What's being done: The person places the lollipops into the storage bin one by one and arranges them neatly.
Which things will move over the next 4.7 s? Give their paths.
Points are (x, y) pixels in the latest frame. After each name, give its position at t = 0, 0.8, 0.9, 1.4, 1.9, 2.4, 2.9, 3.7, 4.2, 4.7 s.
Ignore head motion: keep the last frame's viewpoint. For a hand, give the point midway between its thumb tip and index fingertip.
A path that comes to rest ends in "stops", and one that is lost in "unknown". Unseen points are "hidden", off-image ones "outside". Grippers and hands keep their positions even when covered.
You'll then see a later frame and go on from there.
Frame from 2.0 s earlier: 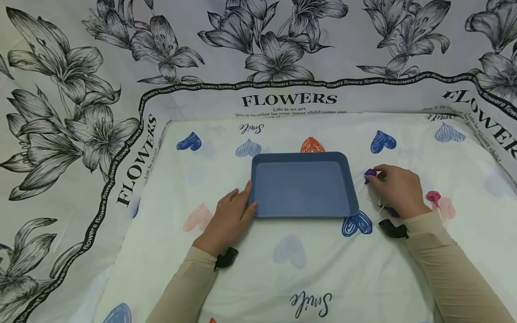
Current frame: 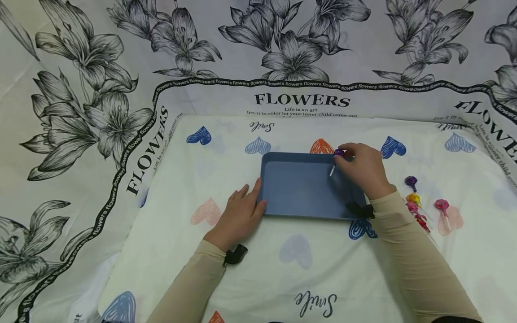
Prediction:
purple lollipop: (338, 154) (302, 154) (300, 154) (287, 156) (277, 158) (271, 160) (269, 162) stops
right hand: (333, 152) (297, 151) (294, 151) (282, 155) (271, 157) (266, 159) (264, 161) (267, 161) (274, 159) (290, 160)

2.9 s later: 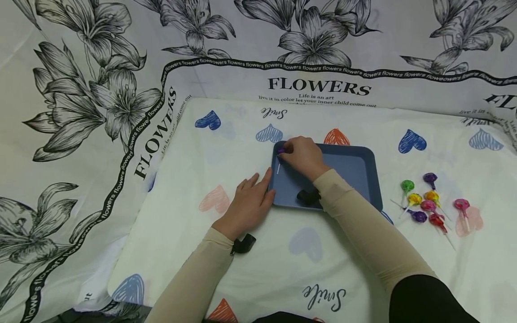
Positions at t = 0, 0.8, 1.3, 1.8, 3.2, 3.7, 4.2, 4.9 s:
right hand: (276, 151) (280, 151) (287, 150) (305, 152) (365, 159) (387, 164) (402, 172) (407, 183)

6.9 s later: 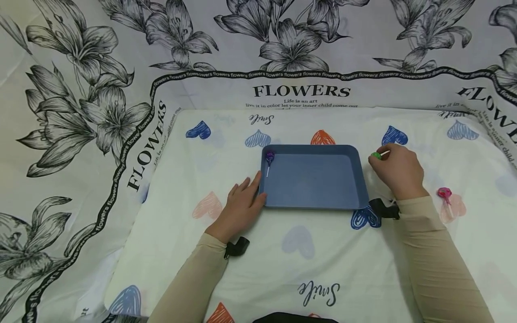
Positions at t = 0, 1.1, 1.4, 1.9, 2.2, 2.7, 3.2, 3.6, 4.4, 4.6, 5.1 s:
green lollipop: (376, 157) (341, 150) (330, 151) (316, 150) (309, 152) (300, 153) (289, 154) (282, 154) (277, 156) stops
right hand: (373, 156) (336, 149) (326, 150) (312, 150) (305, 151) (296, 152) (285, 153) (278, 155) (272, 160) stops

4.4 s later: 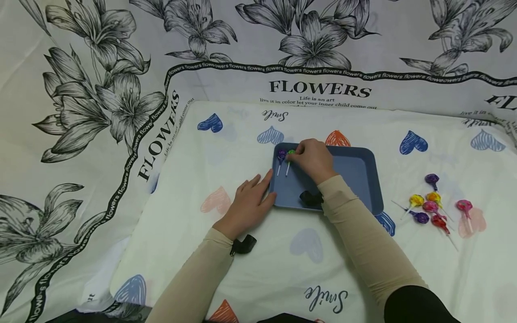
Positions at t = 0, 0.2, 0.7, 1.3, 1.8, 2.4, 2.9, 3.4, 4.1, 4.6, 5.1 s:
right hand: (286, 159) (286, 158) (287, 158) (291, 158) (306, 157) (330, 156) (350, 152) (368, 157) (397, 162) (413, 168) (432, 173)

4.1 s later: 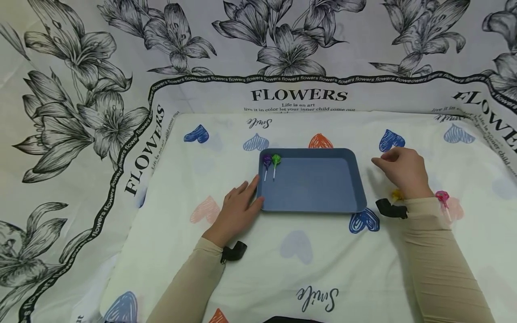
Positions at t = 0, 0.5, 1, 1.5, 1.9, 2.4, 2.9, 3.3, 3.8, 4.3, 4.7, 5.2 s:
dark purple lollipop: hidden hidden hidden (410, 172) (410, 172) (412, 172) (410, 167) (401, 165) (389, 163) (379, 158) (366, 153) (353, 154)
right hand: (374, 159) (390, 164) (408, 168) (412, 172) (410, 173) (412, 171) (409, 168) (398, 166) (387, 164) (376, 159) (364, 153) (350, 153)

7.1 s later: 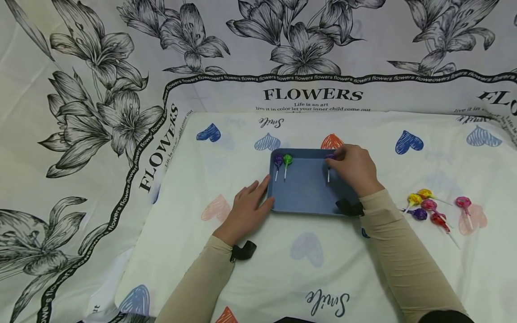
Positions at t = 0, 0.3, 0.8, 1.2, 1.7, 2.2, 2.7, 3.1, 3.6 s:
dark purple lollipop: (330, 159) (324, 158) (310, 159) (303, 159) (298, 158) stops
right hand: (326, 160) (320, 160) (305, 159) (299, 159) stops

